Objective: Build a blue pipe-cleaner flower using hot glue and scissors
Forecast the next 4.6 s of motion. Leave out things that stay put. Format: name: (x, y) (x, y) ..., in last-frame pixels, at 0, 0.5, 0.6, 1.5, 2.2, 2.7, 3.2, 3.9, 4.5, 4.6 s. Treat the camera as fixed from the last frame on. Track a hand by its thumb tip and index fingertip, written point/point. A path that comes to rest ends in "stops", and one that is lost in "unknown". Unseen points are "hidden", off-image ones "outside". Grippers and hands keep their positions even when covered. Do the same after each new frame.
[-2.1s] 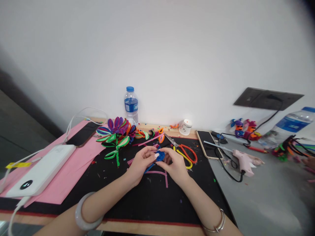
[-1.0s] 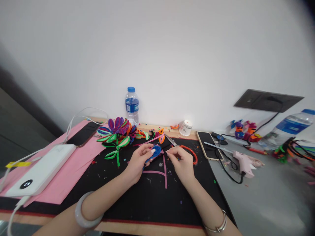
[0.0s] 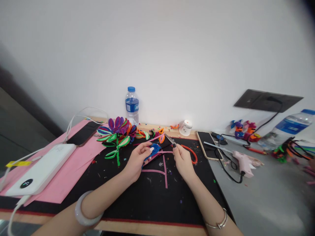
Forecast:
right hand: (174, 147)/(176, 156) (193, 138)/(194, 143) (190, 138)/(190, 144) (179, 143)/(176, 144) (179, 142)/(180, 147) (176, 151)/(177, 150) (177, 143)/(181, 155) (173, 149)/(177, 154) (177, 142)/(174, 145) (177, 143)/(173, 143)

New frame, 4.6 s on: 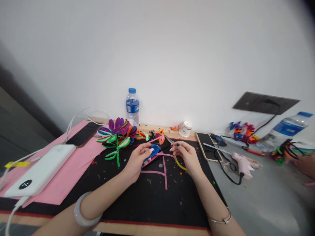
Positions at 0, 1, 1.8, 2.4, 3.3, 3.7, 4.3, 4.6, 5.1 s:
blue pipe-cleaner flower: (155, 150) (155, 150) (160, 156) (160, 158) (160, 158) (160, 157) stops
left hand: (153, 149)/(152, 146) (153, 150)/(152, 146) (158, 155)/(157, 149) (158, 157)/(158, 151) (158, 157)/(159, 152) (158, 156)/(159, 152) stops
right hand: (178, 144)/(173, 145) (178, 148)/(178, 137) (170, 152)/(164, 150) (168, 154)/(162, 155) (169, 153)/(162, 154) (169, 154)/(163, 153) (168, 155)/(161, 154) (163, 162)/(160, 150) (162, 161)/(159, 151)

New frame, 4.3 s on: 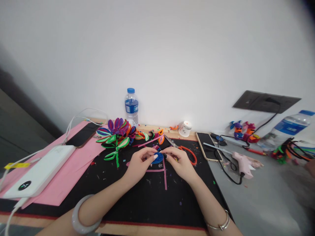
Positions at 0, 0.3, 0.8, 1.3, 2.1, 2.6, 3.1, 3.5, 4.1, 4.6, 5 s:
left hand: (157, 156)/(157, 153) (156, 153)/(156, 150) (157, 154)/(157, 151) (157, 154)/(157, 151) (157, 155)/(157, 152) (158, 154)/(157, 150) (156, 153)/(157, 151) (156, 152)/(155, 154) (154, 160)/(153, 159) stops
right hand: (167, 155)/(160, 154) (162, 162)/(159, 150) (161, 161)/(158, 151) (161, 160)/(158, 152) (161, 160)/(159, 153) (161, 160)/(159, 151) (162, 160)/(159, 150) (161, 160)/(159, 151) (159, 165)/(155, 157) (160, 162)/(154, 156) (161, 161)/(153, 155)

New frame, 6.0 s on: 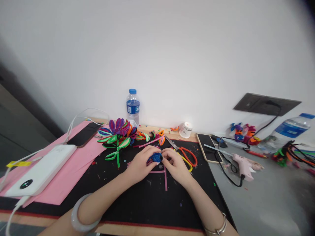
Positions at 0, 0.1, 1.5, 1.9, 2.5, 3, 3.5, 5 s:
pink hot glue gun: (244, 165) (244, 165) hidden hidden hidden (185, 159) stops

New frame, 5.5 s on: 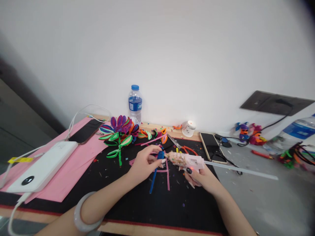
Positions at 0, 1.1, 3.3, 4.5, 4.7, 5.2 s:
pink hot glue gun: (190, 161) (190, 161) (243, 161) (246, 164) stops
right hand: (189, 169)/(182, 170) (190, 169)/(182, 169) (252, 155)/(257, 154) (172, 164)/(168, 156) stops

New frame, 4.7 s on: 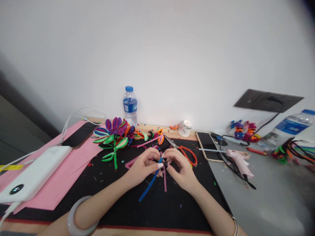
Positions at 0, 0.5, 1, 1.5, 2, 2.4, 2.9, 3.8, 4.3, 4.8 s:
right hand: (168, 165)/(163, 158) (167, 166)/(163, 159) (168, 166)/(162, 159) (168, 164)/(164, 156) (171, 157)/(172, 156) (174, 154)/(174, 164) (174, 153)/(173, 163) (166, 164)/(166, 163) stops

